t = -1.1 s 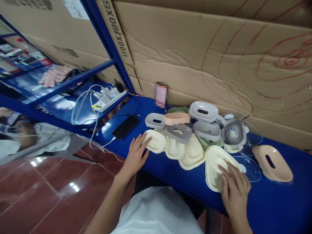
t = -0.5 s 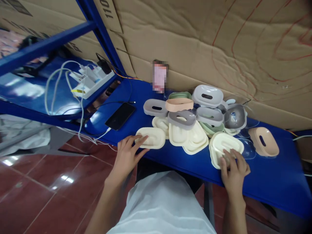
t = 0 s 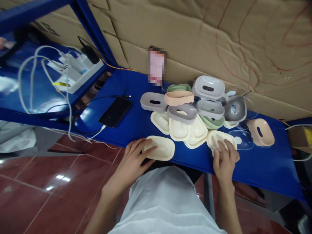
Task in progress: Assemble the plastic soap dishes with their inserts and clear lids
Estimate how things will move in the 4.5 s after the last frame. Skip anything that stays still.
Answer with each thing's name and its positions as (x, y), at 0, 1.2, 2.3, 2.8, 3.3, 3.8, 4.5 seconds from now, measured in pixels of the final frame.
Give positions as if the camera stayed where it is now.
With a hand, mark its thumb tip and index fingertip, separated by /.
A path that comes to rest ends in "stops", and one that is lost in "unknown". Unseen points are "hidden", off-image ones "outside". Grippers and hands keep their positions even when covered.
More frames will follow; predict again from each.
cream soap dish base: (160, 148) (177, 140) hidden hidden hidden hidden hidden
gray slotted soap dish insert: (182, 112) (171, 157) (158, 148) (153, 144) stops
clear lid with sticker: hidden hidden hidden hidden (185, 117) (182, 126) (156, 143)
left hand: (152, 157)/(157, 147) (160, 159)/(163, 152) (147, 159)/(142, 150) (144, 154)/(144, 145) (151, 155)/(148, 145) (152, 154)/(147, 134) (149, 154)/(149, 137)
right hand: (215, 150)/(216, 142) (175, 176)/(174, 174) (165, 164)/(160, 160) (169, 147)/(163, 142) (184, 120)/(185, 111) (184, 140)/(184, 126) (162, 157)/(155, 147)

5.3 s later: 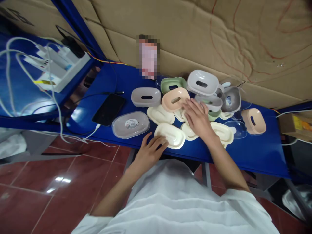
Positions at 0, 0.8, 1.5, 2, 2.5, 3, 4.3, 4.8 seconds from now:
peach slotted soap dish insert: (175, 99) (164, 138) (172, 139) (171, 139) (170, 140) (167, 144) (163, 149) (165, 142)
clear lid with sticker: hidden hidden (219, 89) (180, 136) (171, 138) (169, 142) (164, 146) (165, 140)
left hand: (160, 148)/(171, 143) (156, 150)/(162, 142) (162, 148)/(167, 143) (165, 149)/(160, 128) (164, 151)/(168, 134) (165, 157)/(166, 137) (157, 159)/(154, 140) (159, 154)/(156, 135)
right hand: (186, 119)/(180, 110) (167, 153)/(159, 148) (231, 96)/(230, 92) (186, 147)/(178, 147) (178, 155)/(167, 153) (171, 159)/(163, 148) (156, 123)/(157, 113) (153, 106)/(154, 101)

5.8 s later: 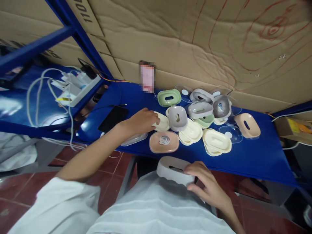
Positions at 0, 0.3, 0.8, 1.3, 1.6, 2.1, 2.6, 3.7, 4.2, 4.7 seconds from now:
cream soap dish base: (161, 122) (161, 118) (156, 123) (157, 146) hidden hidden hidden hidden hidden hidden
gray slotted soap dish insert: (175, 171) (171, 164) (181, 143) (168, 147) (164, 144) (165, 142) (166, 143) (168, 146) (164, 147) (164, 147)
clear lid with sticker: hidden hidden hidden hidden hidden hidden hidden (198, 106) (166, 145) (165, 146)
left hand: (152, 125)/(155, 126) (156, 123)/(156, 125) (150, 139)/(153, 137) (159, 156)/(159, 155) (155, 155)/(161, 147) (158, 150)/(163, 145) (160, 153)/(165, 149) (162, 156)/(162, 150) (160, 157)/(158, 137) (160, 158)/(161, 142)
right hand: (188, 189)/(184, 175) (180, 182)/(178, 170) (189, 154)/(189, 148) (178, 164)/(173, 157) (169, 162)/(164, 154) (200, 109)/(195, 101) (172, 158)/(166, 148) (201, 109)/(198, 104) (164, 159)/(161, 147) (165, 159)/(162, 147)

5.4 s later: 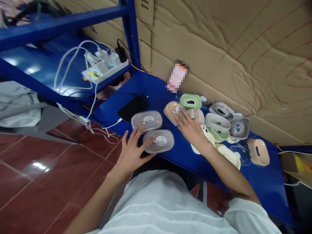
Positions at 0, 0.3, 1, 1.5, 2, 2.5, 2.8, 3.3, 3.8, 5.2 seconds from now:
gray slotted soap dish insert: (147, 121) (148, 116) (161, 111) stops
clear lid with sticker: (147, 120) (148, 114) (163, 109) stops
peach slotted soap dish insert: (174, 112) (172, 101) stops
clear lid with sticker: (175, 111) (174, 99) stops
gray slotted soap dish insert: (158, 142) (163, 134) (171, 122) stops
clear lid with sticker: (159, 140) (164, 133) (172, 121) stops
gray slotted soap dish insert: (197, 116) (187, 117) (187, 144) (183, 143) (181, 149) (179, 149) (181, 150) (183, 152) (185, 152) (179, 152)
cream soap dish base: (208, 136) (208, 136) (208, 136) (198, 141) hidden hidden hidden hidden hidden hidden
clear lid with sticker: (241, 155) (241, 155) (241, 155) (241, 155) (241, 155) (241, 155) (240, 152) (243, 154) hidden (180, 150)
left hand: (153, 152)/(154, 139) (158, 144)/(158, 131) (176, 156)/(186, 149) (168, 154)/(177, 145) (170, 158)/(178, 151) (167, 157)/(173, 152) (169, 157)/(175, 153) (172, 160)/(178, 155) (173, 160)/(180, 149) (169, 160)/(175, 148)
right hand: (178, 125)/(171, 113) (182, 122)/(183, 103) (187, 159)/(181, 151) (195, 158)/(191, 151) (187, 167)/(191, 157) (186, 166)/(186, 158) (243, 163)/(240, 152) (246, 167)/(245, 164) unknown

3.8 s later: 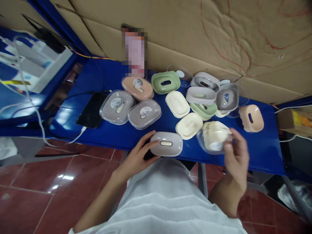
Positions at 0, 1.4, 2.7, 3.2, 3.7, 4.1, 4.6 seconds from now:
gray slotted soap dish insert: (166, 144) (162, 144) (163, 143) (164, 145) (122, 94) stops
clear lid with sticker: hidden (163, 142) (164, 141) (165, 143) (121, 90) stops
cream soap dish base: (189, 125) (189, 125) (189, 125) (189, 125) (188, 126) (185, 133) (170, 137)
left hand: (157, 154)/(159, 143) (155, 154)/(157, 142) (157, 154)/(155, 142) (155, 155)/(156, 142) (128, 108)/(107, 92) (149, 137)/(153, 130) (162, 148)/(170, 146)

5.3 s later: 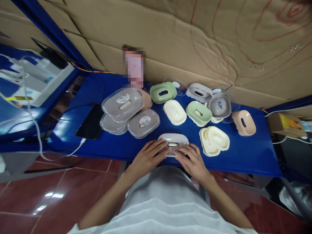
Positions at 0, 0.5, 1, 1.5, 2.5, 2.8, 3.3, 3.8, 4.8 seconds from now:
gray slotted soap dish insert: (173, 144) (174, 143) (170, 145) (170, 145) (142, 128) (148, 127) (164, 147) (166, 143) (141, 123)
clear lid with sticker: hidden hidden (184, 92) (171, 143) (141, 125) (147, 125) (164, 145) (166, 141) (141, 120)
cream soap dish base: (175, 112) (175, 112) (175, 112) (175, 112) (175, 112) (175, 112) (175, 112) (175, 112) (174, 129)
left hand: (164, 156)/(171, 150) (165, 155)/(172, 151) (166, 156)/(166, 151) (166, 155)/(164, 133) (145, 142)/(129, 129) (149, 140)/(136, 126) (156, 157)/(157, 144) (159, 154)/(160, 139) (146, 148)/(140, 144)
right hand: (178, 158)/(172, 152) (184, 130)/(180, 119) (192, 97)/(188, 92) (177, 161)/(171, 149) (176, 133)/(174, 118) (168, 141)/(167, 125) (177, 151)/(179, 135) (175, 152)/(177, 132) (179, 143)/(176, 139)

